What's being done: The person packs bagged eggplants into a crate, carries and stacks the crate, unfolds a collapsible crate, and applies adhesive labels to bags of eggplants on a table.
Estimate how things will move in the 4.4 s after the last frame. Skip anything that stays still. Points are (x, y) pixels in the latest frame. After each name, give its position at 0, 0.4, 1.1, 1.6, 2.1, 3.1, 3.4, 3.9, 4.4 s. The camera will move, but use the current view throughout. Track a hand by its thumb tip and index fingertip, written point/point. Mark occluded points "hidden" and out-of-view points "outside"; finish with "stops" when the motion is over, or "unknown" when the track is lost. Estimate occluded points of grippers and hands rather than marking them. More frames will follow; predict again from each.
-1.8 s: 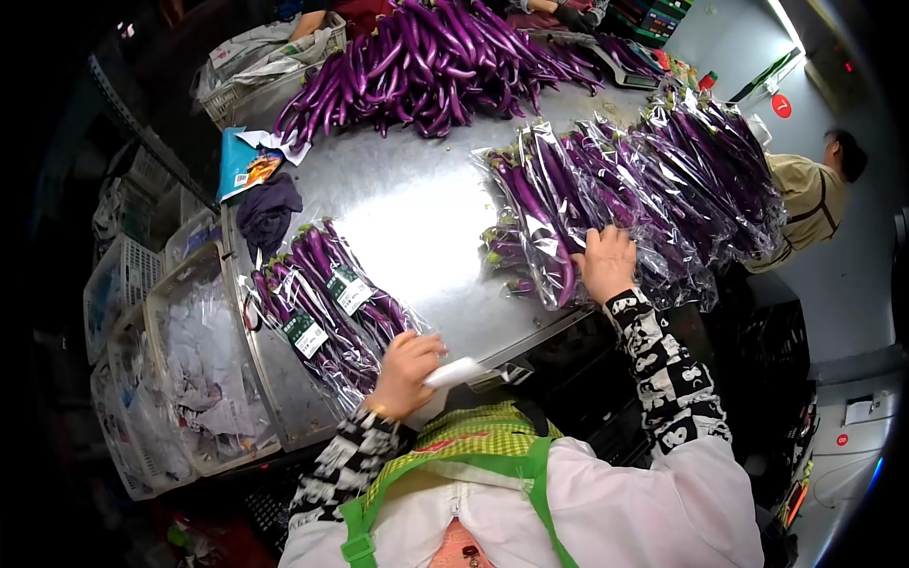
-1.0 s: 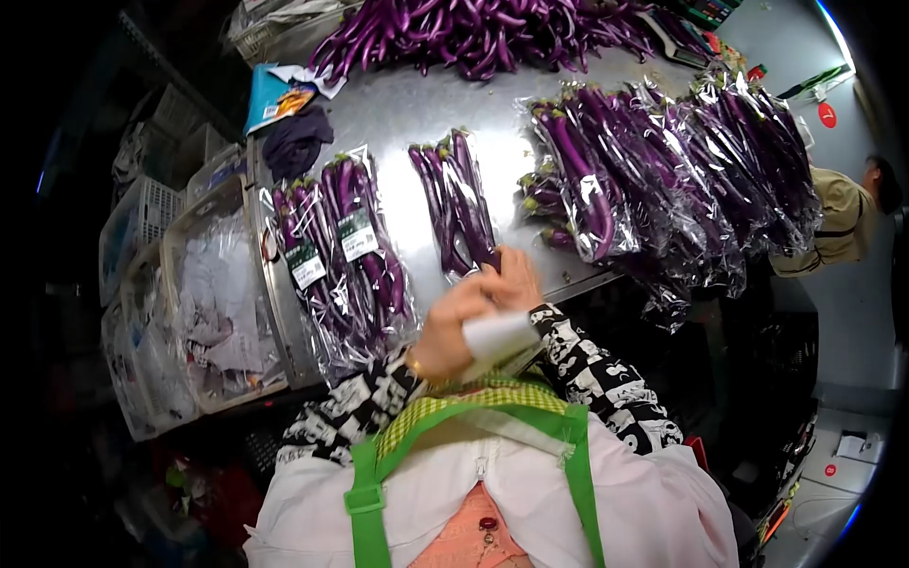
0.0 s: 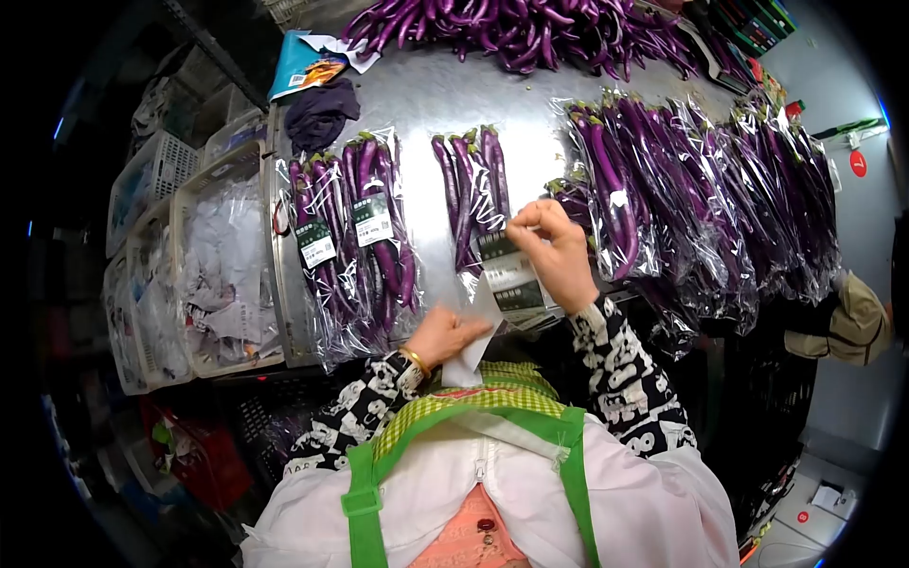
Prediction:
strip of adhesive labels: (486, 315) (487, 346) (544, 348) (546, 336) (527, 307) (500, 364) (511, 351) (529, 395) (543, 370)
bag of eggplants: (473, 199) (443, 220) stops
bag of eggplants: (611, 192) (611, 192) (608, 184) (498, 215) (504, 209) (499, 232) (494, 227) (487, 194) (388, 239)
green and white label: (503, 256) (444, 219) stops
green and white label: hidden hidden hidden hidden (534, 304) (505, 236) (496, 236) (451, 235) (390, 235)
left hand: (481, 329)/(467, 341) (469, 344)/(482, 327) (534, 333)/(543, 331) (541, 314)/(552, 307) (531, 286)/(521, 296) (474, 359)/(468, 355) (489, 352)/(487, 349) (512, 392)/(499, 383) (521, 372)/(535, 363)
right hand: (514, 230)/(515, 227) (441, 206)/(465, 174) (613, 218)/(636, 212) (506, 299)/(536, 275) (554, 312)/(550, 282) (494, 213)/(510, 193) (493, 228)/(532, 205) (478, 197)/(507, 208) (524, 158)/(573, 128)

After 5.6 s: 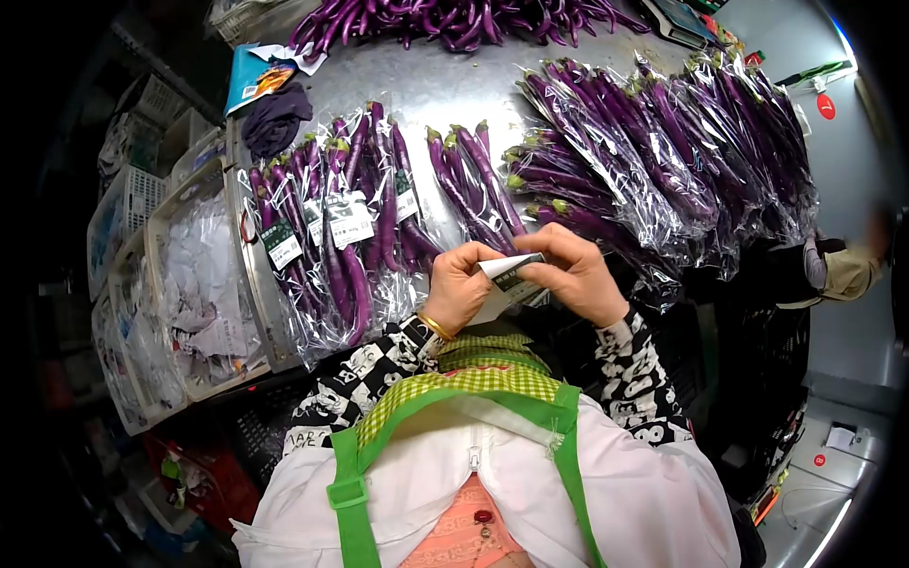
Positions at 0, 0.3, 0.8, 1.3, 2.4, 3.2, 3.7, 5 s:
strip of adhesive labels: (507, 278) (507, 288) (486, 307) (519, 317) (496, 275) (472, 287) (478, 334) (495, 352)
bag of eggplants: (477, 189) (477, 189) (474, 201) (464, 203) hidden hidden hidden hidden
bag of eggplants: (594, 163) (594, 163) (594, 163) (611, 151) (445, 177) (445, 177) (451, 194) (465, 190)
bag of eggplants: hidden hidden hidden hidden (600, 129) (600, 129) (600, 129) (415, 177)
green and white label: (517, 274) (512, 273) (479, 203) (464, 204) hidden hidden hidden hidden
green and white label: hidden hidden hidden hidden (503, 266) (474, 276) (448, 189) (464, 185)
left hand: (505, 262)/(508, 262) (508, 275)/(501, 274) (462, 316)/(456, 313) (524, 315)/(519, 305) (486, 249)/(486, 237) (464, 254)/(465, 252) (470, 335)/(460, 329) (511, 346)/(507, 333)
right hand: (527, 268)/(521, 249) (517, 256)/(518, 246) (477, 202)/(506, 164) (552, 194)/(577, 136) (529, 234)/(509, 218) (474, 254)/(468, 246) (443, 167)/(460, 140) (414, 289)/(421, 283)

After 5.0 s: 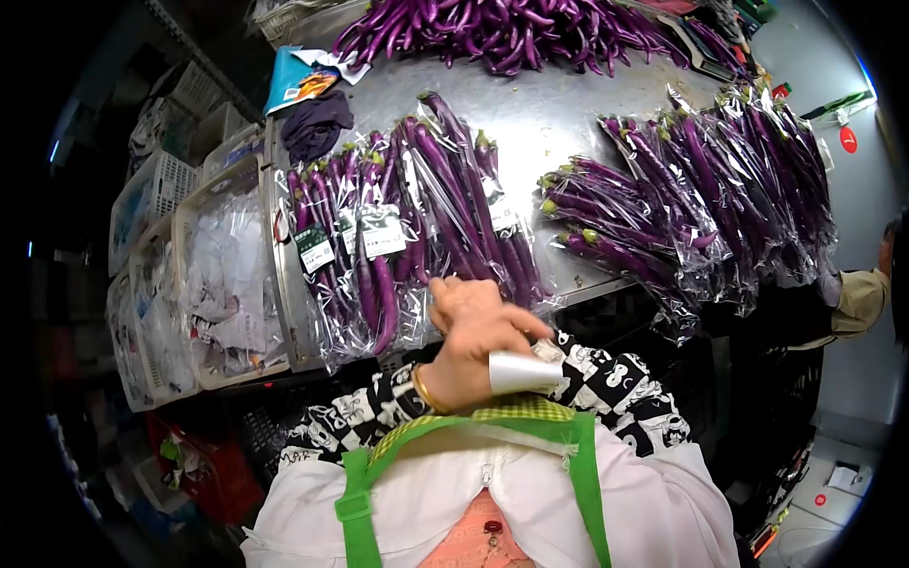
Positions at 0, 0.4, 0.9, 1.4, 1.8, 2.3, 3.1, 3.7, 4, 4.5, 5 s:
strip of adhesive labels: (523, 372) (490, 301) (483, 309) (475, 360) (529, 339) (509, 332) (476, 342) (471, 303) (479, 307) (491, 302) (475, 347)
bag of eggplants: (602, 210) (602, 210) (602, 210) (602, 210) (612, 204) (608, 203) (437, 184) (425, 186) stops
green and white label: hidden (507, 302) (494, 293) (460, 208) (460, 208) (460, 208) hidden hidden hidden hidden hidden
green and white label: hidden hidden hidden hidden hidden hidden hidden (472, 299) (473, 297) (465, 267) (454, 186)
left hand: (538, 367)/(536, 354) (483, 275)/(482, 271) (484, 286)/(470, 301) (448, 341)/(430, 338) (506, 335)/(508, 321) (486, 331)/(484, 322) (470, 335)/(473, 320) (471, 275)/(455, 274) (473, 272)/(459, 274) (468, 276)/(461, 274) (461, 333)/(447, 334)
right hand: (443, 305)/(450, 300) (514, 259)/(495, 252) (486, 268)/(482, 257) (531, 200)/(554, 157) (633, 275)/(651, 211) (650, 237)/(650, 218) (455, 258)/(462, 193) (474, 282)/(465, 257) (474, 274)/(466, 252) (461, 237)/(458, 228) (534, 164)/(538, 124)

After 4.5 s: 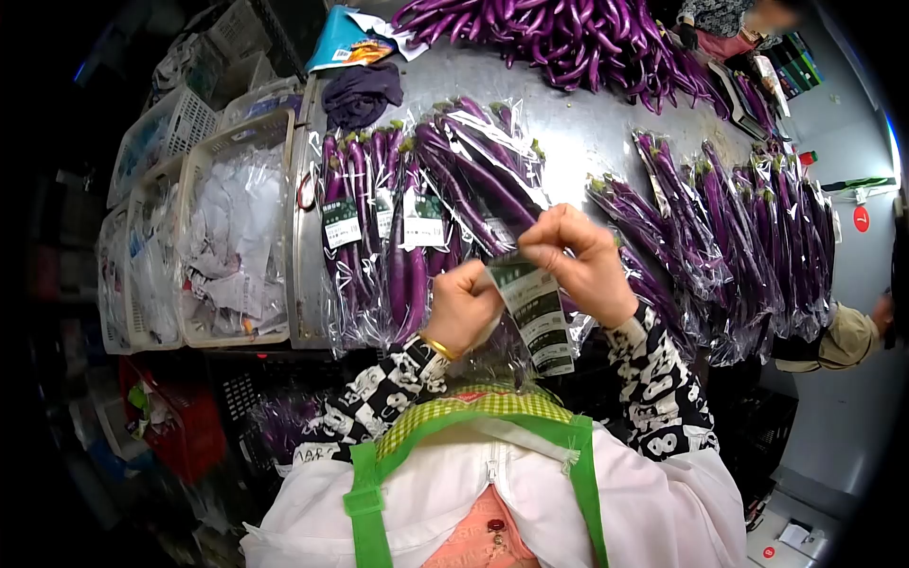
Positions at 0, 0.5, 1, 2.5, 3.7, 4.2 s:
strip of adhesive labels: (537, 319) (521, 363) (572, 379) (519, 327) (642, 373) (717, 390)
bag of eggplants: (642, 231) (642, 231) (644, 212) (490, 214) stops
green and white label: (523, 281) (516, 195) (516, 195) hidden hidden hidden
green and white label: hidden hidden hidden (524, 316) (507, 211) (507, 211)
left hand: (512, 287)/(505, 284) (509, 347)/(497, 346) (571, 391)/(574, 364) (513, 286)/(499, 290) (634, 374)/(656, 353) (719, 386)/(729, 377)
right hand: (527, 251)/(525, 242) (585, 188)/(599, 151) (647, 233)/(657, 208) (526, 300)/(519, 274) (619, 298)/(601, 277) (683, 325)/(689, 308)

